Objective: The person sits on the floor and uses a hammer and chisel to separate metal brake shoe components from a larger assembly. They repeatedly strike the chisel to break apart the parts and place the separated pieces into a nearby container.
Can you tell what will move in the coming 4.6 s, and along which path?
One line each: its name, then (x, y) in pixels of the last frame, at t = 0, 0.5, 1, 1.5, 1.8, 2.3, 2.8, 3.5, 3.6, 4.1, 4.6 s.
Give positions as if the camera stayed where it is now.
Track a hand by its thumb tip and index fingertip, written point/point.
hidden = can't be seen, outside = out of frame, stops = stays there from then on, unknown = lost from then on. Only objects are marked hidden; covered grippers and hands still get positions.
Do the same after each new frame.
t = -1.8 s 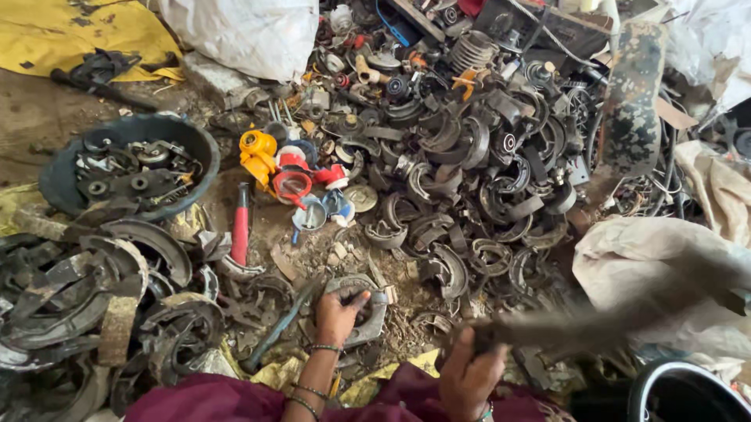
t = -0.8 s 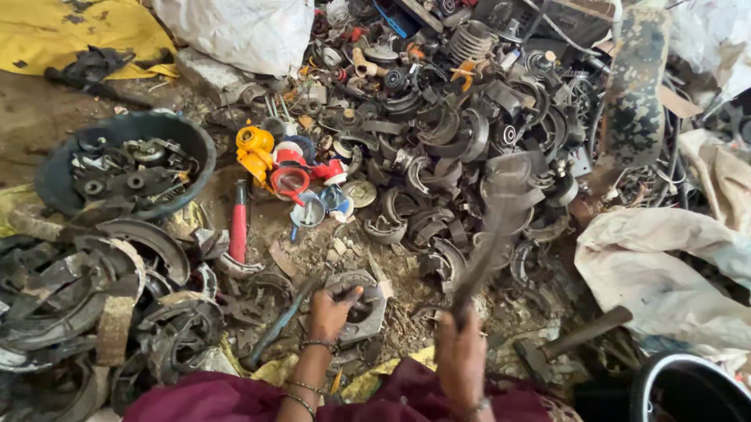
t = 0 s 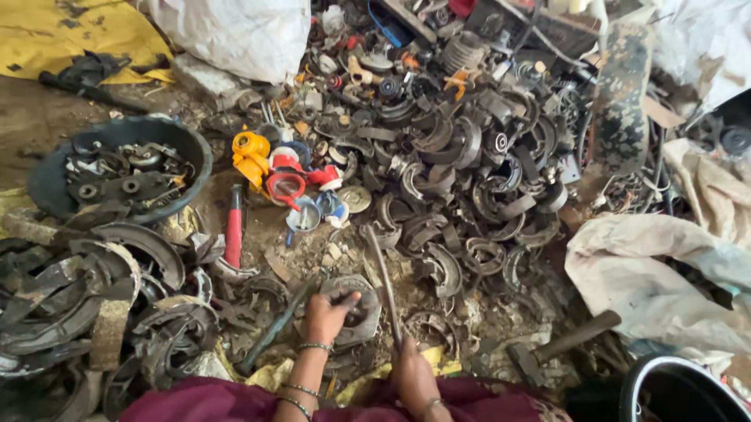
curved metal chopping blade: (386, 287) (410, 278) (473, 277) (549, 338) (423, 264) (404, 284) (398, 309) (442, 256) (552, 287) (505, 266) (478, 257)
right hand: (395, 349)/(402, 344) (401, 348)/(406, 345) (421, 337)/(419, 338) (435, 344)/(442, 336) (415, 347)/(427, 337) (402, 349)/(412, 345) (390, 354)/(400, 346) (423, 336)/(430, 327) (451, 336)/(453, 329) (439, 336)/(446, 330) (436, 332)/(438, 330)

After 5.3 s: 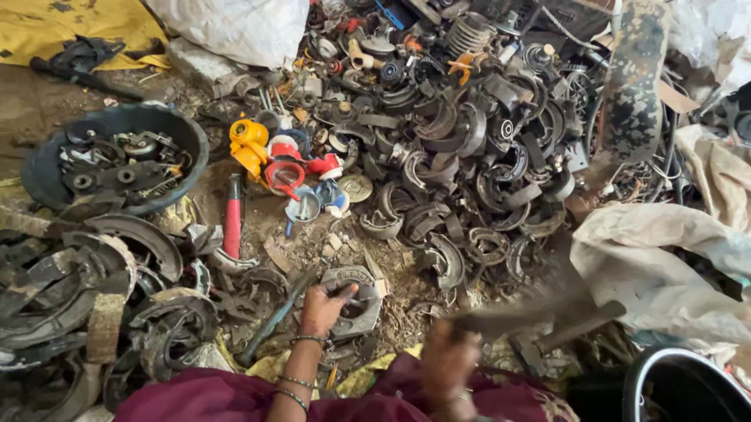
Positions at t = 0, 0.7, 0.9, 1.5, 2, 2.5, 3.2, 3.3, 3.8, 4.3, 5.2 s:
curved metal chopping blade: (530, 314) (398, 283) (468, 249) (410, 273) (395, 280) (403, 264) (455, 269) (381, 275) (393, 294) stops
brake shoe with tan lining: (358, 291) (357, 294) (358, 293) (359, 285) (361, 286) (361, 283) (361, 288) (351, 287) (346, 295) (374, 293) (365, 272)
left hand: (357, 290)/(353, 289) (350, 286)/(345, 281) (350, 290)/(349, 285) (345, 284)/(344, 281) (348, 286)/(340, 282) (350, 289)/(342, 285) (348, 288)/(347, 287) (347, 286)/(346, 282) (339, 298)/(344, 286) (387, 298)/(387, 275) (357, 275)/(357, 272)
right hand: (432, 330)/(440, 324) (393, 335)/(403, 328) (428, 327)/(433, 324) (402, 340)/(414, 332) (403, 342)/(414, 331) (408, 338)/(423, 324) (418, 327)/(428, 320) (393, 335)/(403, 330) (395, 356)/(404, 346) (392, 349)/(399, 347) (391, 356)/(397, 350)

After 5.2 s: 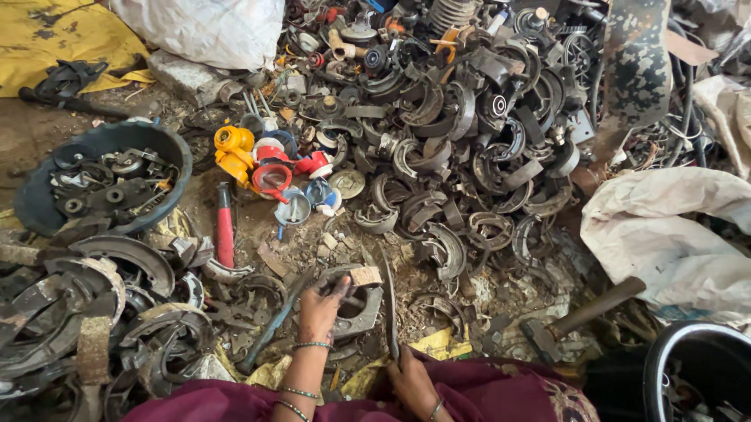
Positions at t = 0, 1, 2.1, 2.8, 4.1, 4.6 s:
curved metal chopping blade: (391, 299) (391, 277) (397, 284) (504, 317) (407, 303) (389, 299)
brake shoe with tan lining: (356, 278) (347, 280) (344, 309) (350, 310) (349, 320) (350, 319)
left hand: (347, 281)/(348, 278) (337, 286)/(336, 282) (335, 312)/(333, 311) (335, 314)/(335, 315) (335, 321)/(338, 321) (342, 327)/(342, 328)
right hand: (389, 363)/(396, 356) (396, 354)/(406, 346) (396, 362)/(408, 340) (428, 362)/(437, 352) (405, 366)/(415, 356) (395, 363)/(408, 350)

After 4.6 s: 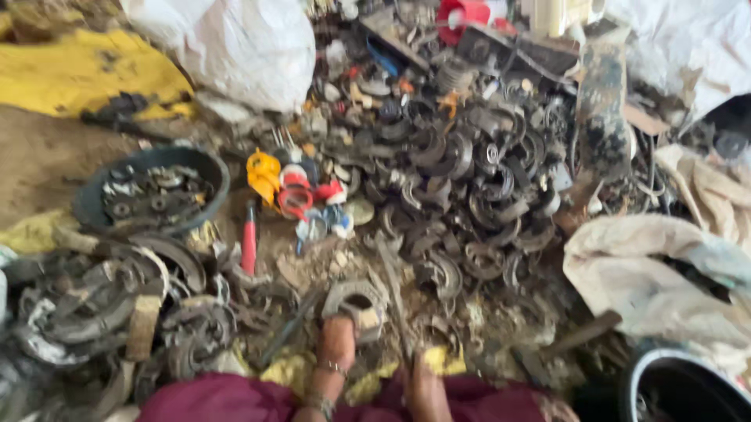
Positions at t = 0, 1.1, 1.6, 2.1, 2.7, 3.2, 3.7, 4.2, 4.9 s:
curved metal chopping blade: (397, 299) (426, 277) (424, 276) (419, 276) (465, 268) (456, 272) (457, 266) (417, 271) (486, 317)
right hand: (402, 356)/(414, 344) (421, 355)/(430, 348) (423, 361)/(432, 348) (417, 351)/(428, 340) (433, 343)/(441, 337) (425, 348)/(433, 341) (428, 344)/(434, 337) (417, 353)/(425, 347) (427, 346)/(431, 342)

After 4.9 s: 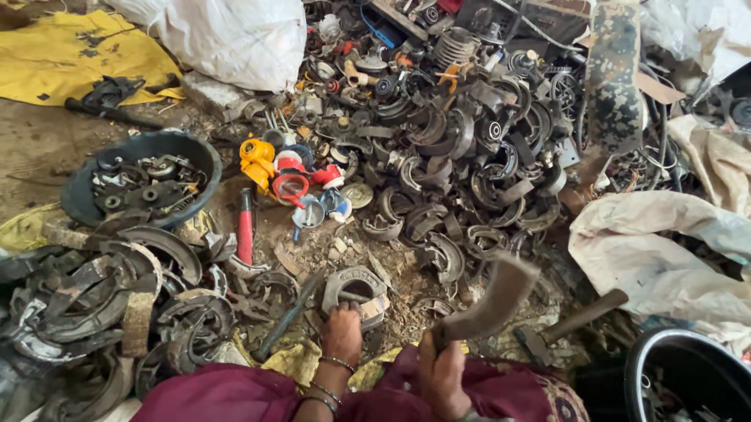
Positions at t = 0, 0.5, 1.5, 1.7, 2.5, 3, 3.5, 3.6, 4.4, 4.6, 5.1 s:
curved metal chopping blade: (487, 309) (477, 305) (474, 283) (386, 303) (456, 273) (460, 274) (444, 274) (418, 281) (409, 293) (406, 288) (395, 293)
brake shoe with tan lining: (367, 309) (365, 310) (367, 307) (361, 311) (366, 306) (366, 309) (363, 306) (361, 304) (361, 304) (367, 302) (375, 291)
left hand: (351, 316)/(353, 310) (349, 319)/(352, 314) (350, 318)/(352, 318) (347, 315)/(351, 312) (347, 318)/(351, 314) (346, 318)/(349, 310) (346, 317)/(349, 318) (345, 325)/(350, 322) (344, 315)/(348, 316) (363, 321)/(352, 302) (381, 304)/(367, 285)
right hand: (427, 339)/(431, 335) (425, 343)/(432, 338) (429, 339)/(433, 331) (398, 357)/(408, 347) (419, 343)/(430, 338) (423, 348)/(435, 342) (418, 348)/(429, 340) (405, 348)/(415, 338) (412, 358)/(421, 358) (409, 350)/(417, 349) (403, 352)/(410, 342)

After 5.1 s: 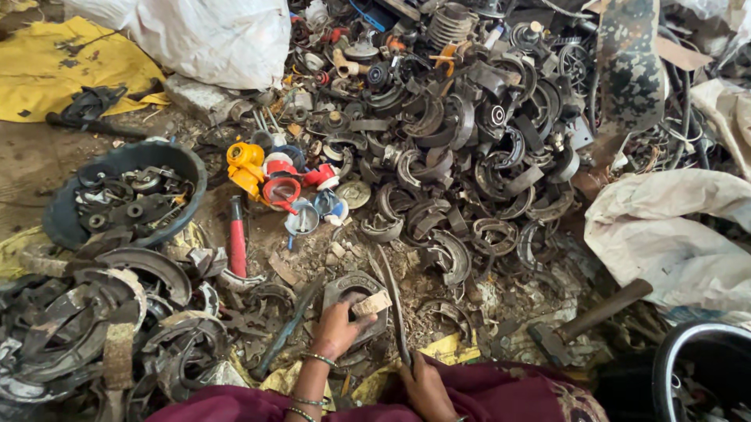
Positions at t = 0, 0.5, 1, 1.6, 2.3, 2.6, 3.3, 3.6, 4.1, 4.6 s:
curved metal chopping blade: (394, 302) (396, 302) (389, 303) (418, 272) (419, 279) (404, 279) (398, 286) (418, 282) (406, 284) (394, 296)
brake shoe with tan lining: (370, 305) (372, 304) (373, 317) (376, 314) (376, 315) (373, 305) (352, 305) stops
left hand: (375, 319)/(361, 297) (355, 291)/(356, 331) (368, 297)/(359, 324) (370, 297)/(355, 322) (367, 297)/(354, 322) (372, 300)/(364, 312) (361, 325)/(362, 326) stops
right hand: (402, 367)/(411, 356) (401, 365)/(411, 355) (403, 368)/(414, 358) (416, 355)/(428, 351) (414, 357)/(425, 345) (407, 358)/(416, 352) (404, 355)/(416, 354) (411, 354)/(420, 351) (413, 360)/(413, 350) (403, 357)/(412, 351)

